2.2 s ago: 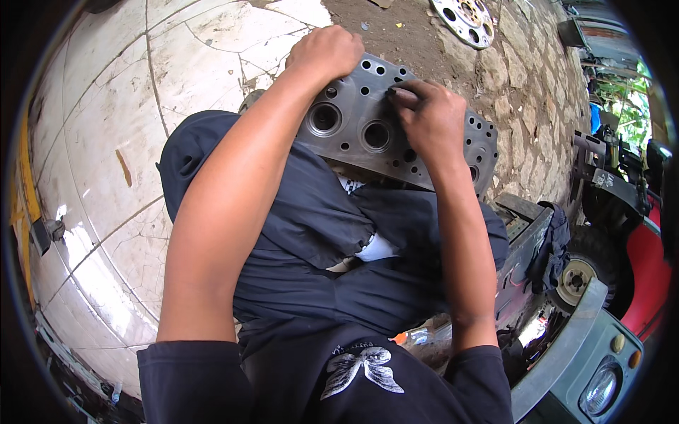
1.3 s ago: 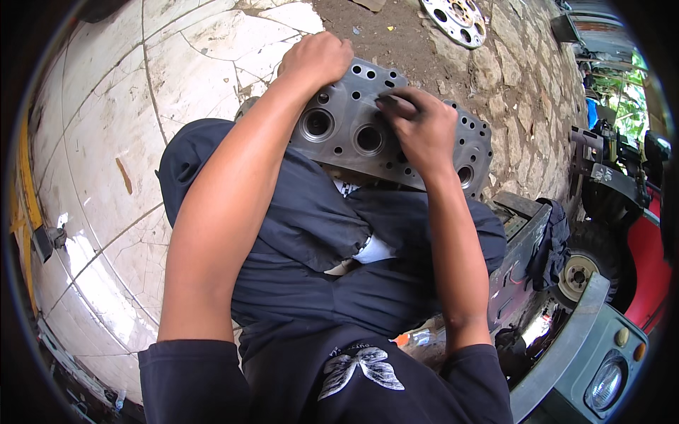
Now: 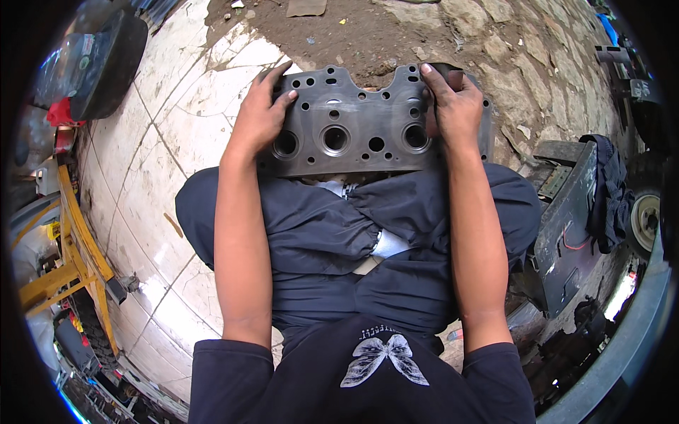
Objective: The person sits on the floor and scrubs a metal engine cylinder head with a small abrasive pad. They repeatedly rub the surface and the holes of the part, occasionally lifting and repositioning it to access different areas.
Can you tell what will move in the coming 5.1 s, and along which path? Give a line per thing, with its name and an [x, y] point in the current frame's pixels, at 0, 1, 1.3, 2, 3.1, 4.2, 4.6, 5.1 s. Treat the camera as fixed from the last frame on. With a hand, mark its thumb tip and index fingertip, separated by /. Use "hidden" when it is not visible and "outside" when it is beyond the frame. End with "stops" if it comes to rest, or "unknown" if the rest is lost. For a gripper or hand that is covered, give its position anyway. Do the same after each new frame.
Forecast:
dark reddish-brown abrasive paper: [448, 81] [441, 79] [443, 80] [439, 79] [381, 102] [383, 101] [383, 103] [377, 106]
left hand: [304, 90]/[287, 62] [273, 78]/[256, 81] [286, 94]/[266, 85] [259, 77]/[250, 73] [363, 92]/[360, 84] [364, 105]/[362, 92] stops
right hand: [424, 67]/[429, 77] [417, 66]/[428, 79] [419, 65]/[432, 78] [411, 67]/[425, 77] [376, 91]/[385, 81] [374, 89]/[379, 79] [376, 88]/[381, 79] [371, 90]/[372, 79]

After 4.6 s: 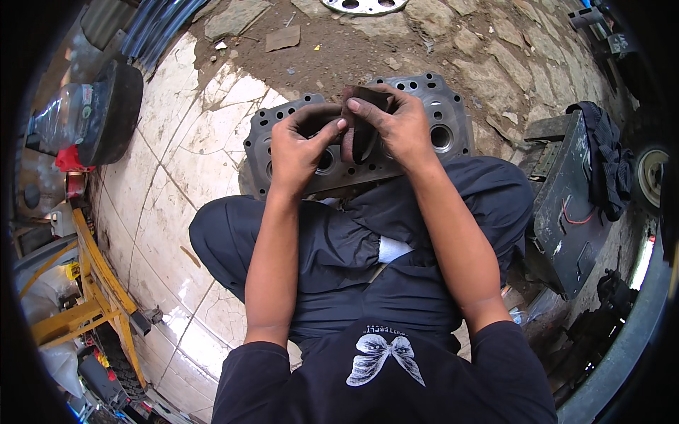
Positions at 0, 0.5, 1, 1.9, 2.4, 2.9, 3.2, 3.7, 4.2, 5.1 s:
dark reddish-brown abrasive paper: [359, 119] [353, 122] [350, 124] [338, 128] [337, 123] [335, 125] [344, 122] [353, 100] [363, 110] [321, 120]
left hand: [344, 123]/[339, 112] [344, 127]/[339, 114] [339, 122]/[338, 112] [323, 112]/[323, 112] [313, 108]/[322, 101] [317, 108]/[318, 100] [322, 111]/[323, 108] [311, 104]/[316, 102] [318, 114]/[320, 110] [285, 97]/[275, 113]
right hand: [348, 106]/[354, 97] [343, 109]/[345, 98] [348, 103]/[350, 94] [338, 118]/[338, 106] [336, 123]/[329, 106] [329, 116]/[334, 103] [336, 118]/[339, 106] [354, 109]/[342, 96] [329, 127]/[334, 111] [334, 121]/[321, 106]

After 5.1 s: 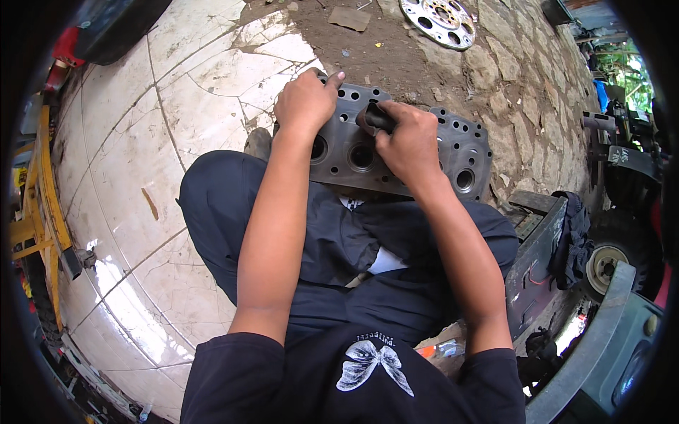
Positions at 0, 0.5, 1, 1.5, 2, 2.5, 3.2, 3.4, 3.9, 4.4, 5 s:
dark reddish-brown abrasive paper: [375, 118] [388, 111] [392, 117] [386, 120] [381, 129] [384, 137] [385, 134] [387, 127] [406, 123] [402, 107] [387, 101]
right hand: [388, 126]/[381, 104] [389, 123]/[391, 107] [390, 124]/[388, 107] [388, 127]/[386, 112] [392, 134]/[380, 116] [396, 132]/[380, 119] [395, 127]/[383, 118] [400, 129]/[384, 116] [403, 132]/[395, 114] [394, 121]/[395, 107] [394, 117]/[390, 100]

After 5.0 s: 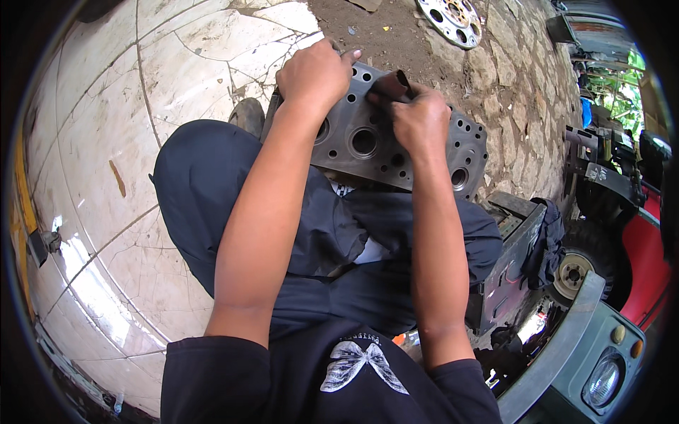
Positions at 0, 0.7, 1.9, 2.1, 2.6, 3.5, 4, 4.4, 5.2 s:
dark reddish-brown abrasive paper: [392, 86] [410, 95] [416, 102] [428, 104] [381, 84] [384, 94] [362, 83] [374, 90] [391, 96]
left hand: [359, 54]/[327, 56] [354, 56]/[322, 56] [343, 58]/[318, 57] [345, 56]/[319, 56] [347, 55]/[318, 53] [349, 56]/[319, 56] [346, 55]/[318, 56] [345, 55]/[315, 54] [351, 57]/[308, 55]
right hand: [397, 104]/[394, 86] [403, 108]/[404, 90] [405, 115]/[418, 103] [404, 113]/[414, 105] [390, 99]/[393, 78] [390, 106]/[389, 89] [375, 98]/[377, 76] [380, 103]/[385, 81] [401, 104]/[397, 85]

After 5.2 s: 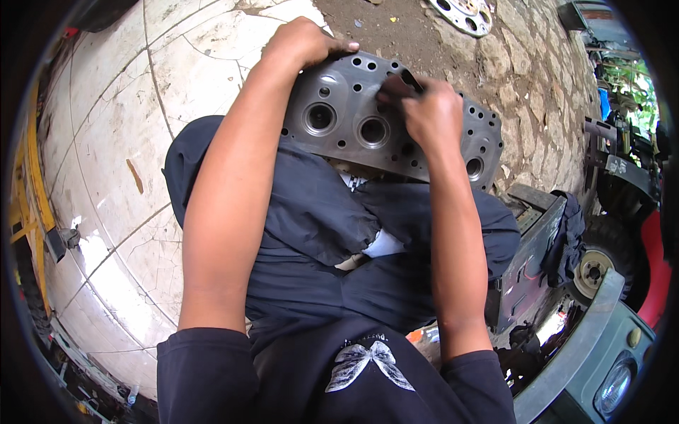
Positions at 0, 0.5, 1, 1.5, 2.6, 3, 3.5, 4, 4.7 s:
dark reddish-brown abrasive paper: [399, 87] [376, 76] [377, 84] [348, 73] [355, 74] [332, 69] [347, 67] [343, 67] [326, 62]
left hand: [356, 51]/[315, 51] [356, 53]/[320, 50] [349, 50]/[315, 53] [358, 55]/[320, 57] [272, 45]/[258, 52] [256, 31]/[248, 35] [249, 23]/[244, 30] [263, 31]/[259, 27] [261, 33]/[262, 28]
right hand: [410, 95]/[405, 76] [384, 93]/[385, 71] [377, 93]/[374, 73] [360, 85]/[358, 64] [359, 87]/[354, 72] [343, 82]/[341, 61] [347, 82]/[349, 63] [348, 80]/[347, 61] [337, 75]/[333, 56]

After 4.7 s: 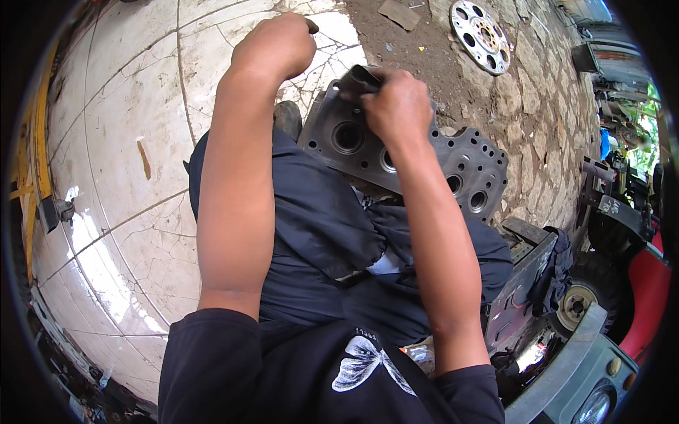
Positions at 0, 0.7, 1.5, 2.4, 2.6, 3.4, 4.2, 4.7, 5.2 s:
dark reddish-brown abrasive paper: [359, 81] [366, 80] [408, 105] [368, 85] [407, 101] [398, 99] [397, 106] [425, 129] [463, 166]
left hand: [301, 39]/[300, 34] [317, 44]/[317, 40] [319, 59]/[321, 46] [332, 58]/[331, 46] [328, 57]/[327, 45] [323, 58]/[321, 46] [325, 58]/[322, 48] [324, 57]/[320, 46] [362, 71]/[347, 53]
right hand: [367, 95]/[366, 76] [372, 94]/[378, 75] [406, 118]/[407, 97] [377, 102]/[381, 81] [404, 113]/[406, 93] [398, 110]/[401, 88] [401, 120]/[405, 97] [433, 142]/[432, 122] [446, 154]/[453, 152]

